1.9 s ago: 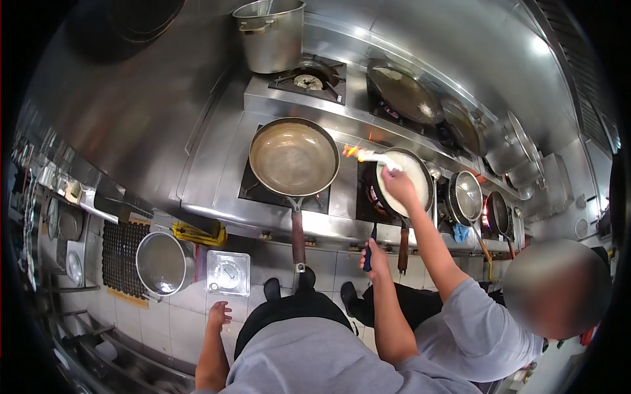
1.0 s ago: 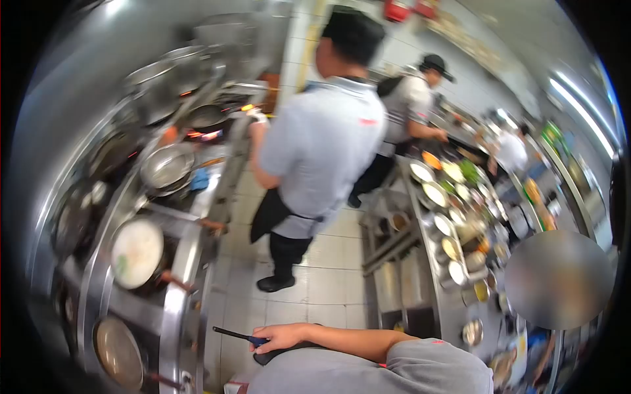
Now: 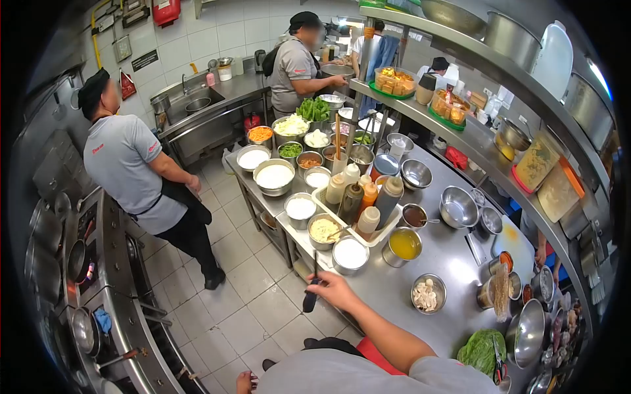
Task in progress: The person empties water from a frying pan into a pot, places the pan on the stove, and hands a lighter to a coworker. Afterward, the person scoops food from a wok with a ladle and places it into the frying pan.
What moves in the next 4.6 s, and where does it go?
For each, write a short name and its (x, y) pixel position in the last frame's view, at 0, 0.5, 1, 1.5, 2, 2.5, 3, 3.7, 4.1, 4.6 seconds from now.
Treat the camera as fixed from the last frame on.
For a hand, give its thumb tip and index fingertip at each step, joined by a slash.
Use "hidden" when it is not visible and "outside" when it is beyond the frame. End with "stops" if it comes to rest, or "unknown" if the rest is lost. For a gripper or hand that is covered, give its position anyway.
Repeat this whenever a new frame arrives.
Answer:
dark blue long-neck lighter: (313, 284) (310, 216) (210, 247) (176, 322) outside outside outside outside outside outside
left hand: (248, 370)/(250, 370) (235, 348)/(238, 350) (213, 258)/(201, 240) (183, 327)/(183, 330) outside outside outside outside outside outside
right hand: (311, 286)/(310, 277) (313, 214)/(315, 206) (208, 236)/(221, 236) (213, 283)/(216, 283) (248, 291)/(250, 290) (267, 328)/(271, 327) (277, 327)/(280, 327) (280, 330)/(283, 329) (273, 327)/(277, 328) (269, 320)/(272, 320)

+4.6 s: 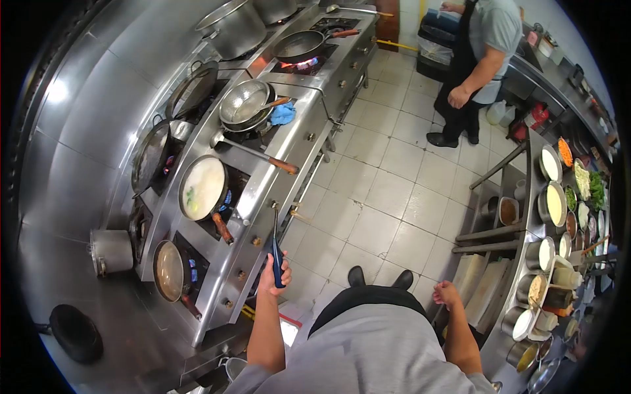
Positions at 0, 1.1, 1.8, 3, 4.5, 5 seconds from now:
dark blue long-neck lighter: (277, 253) (230, 231) (306, 264) (361, 265) (372, 255) (373, 255)
left hand: (267, 252)/(284, 251) (223, 214)/(231, 223) (304, 270)/(305, 272) (361, 274)/(358, 271) (372, 266)/(368, 264) (373, 266)/(370, 266)
right hand: (436, 284)/(437, 286) (424, 301)/(425, 304) (417, 285)/(418, 288) (488, 260)/(490, 261) (487, 254)/(488, 254) (485, 255)/(485, 256)

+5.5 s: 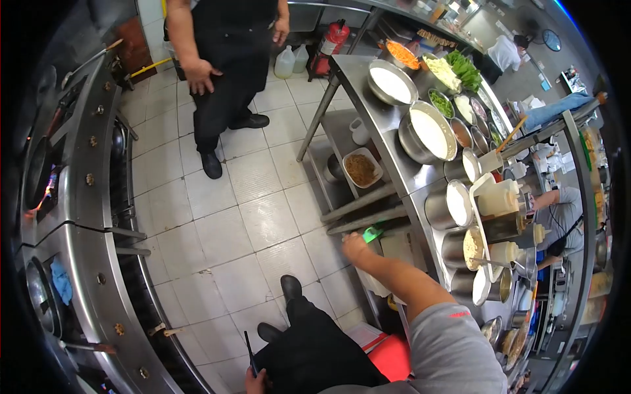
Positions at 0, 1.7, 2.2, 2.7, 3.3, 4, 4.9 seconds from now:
green long-neck lighter: (372, 234) hidden hidden (246, 124) (139, 306) outside outside

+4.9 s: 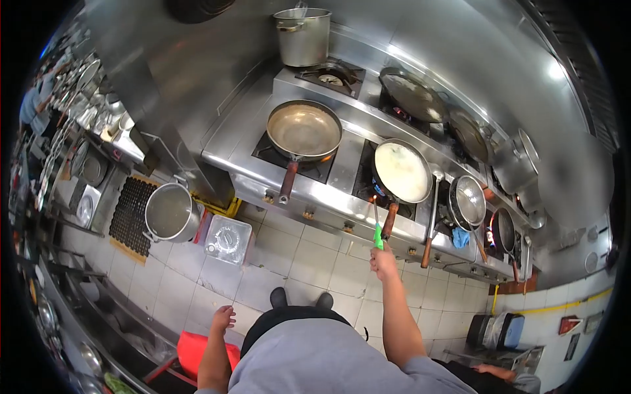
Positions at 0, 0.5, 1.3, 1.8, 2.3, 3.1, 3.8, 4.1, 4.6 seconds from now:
green long-neck lighter: (378, 231) (377, 246) (365, 240) (335, 198) (402, 317) (463, 384) hidden hidden hidden
left hand: (231, 307)/(232, 306) (287, 280)/(287, 279) (330, 270)/(336, 261) (229, 322)/(226, 320) (270, 290)/(269, 288) (326, 288)/(325, 286) (296, 319)/(293, 315) (293, 313)/(290, 309) (295, 305)/(293, 302)
right hand: (372, 250)/(375, 243) (356, 270)/(358, 259) (341, 259)/(342, 247) (318, 217)/(320, 207) (368, 327)/(363, 322) (410, 380)/(411, 377) (354, 368)/(352, 367) (384, 364)/(382, 364) (375, 353)/(375, 350)

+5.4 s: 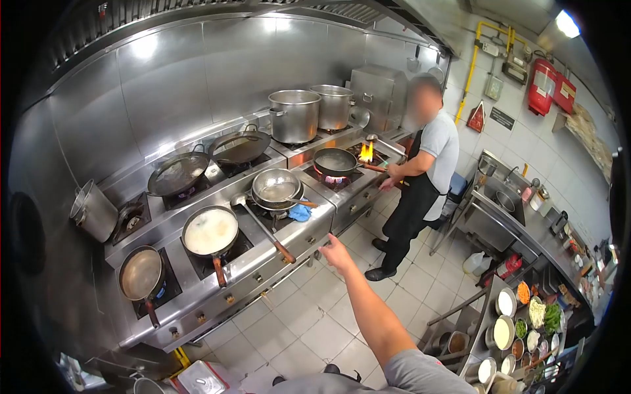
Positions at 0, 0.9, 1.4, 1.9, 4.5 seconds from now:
long metal ladle with wooden handle: (263, 229) (263, 229) (263, 229) (263, 229) (246, 210)
left hand: outside/(258, 393) (245, 382)/(245, 381) (193, 352)/(197, 352) (237, 372)/(239, 371) outside
right hand: (320, 246)/(331, 233) (329, 362)/(336, 344) (330, 354)/(336, 356) (298, 318)/(301, 324) (254, 239)/(253, 232)

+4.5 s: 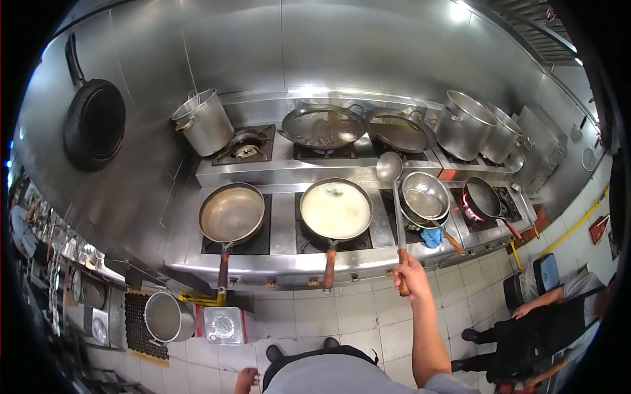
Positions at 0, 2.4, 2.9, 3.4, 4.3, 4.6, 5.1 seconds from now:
long metal ladle with wooden handle: (399, 222) hidden hidden (305, 150) stops

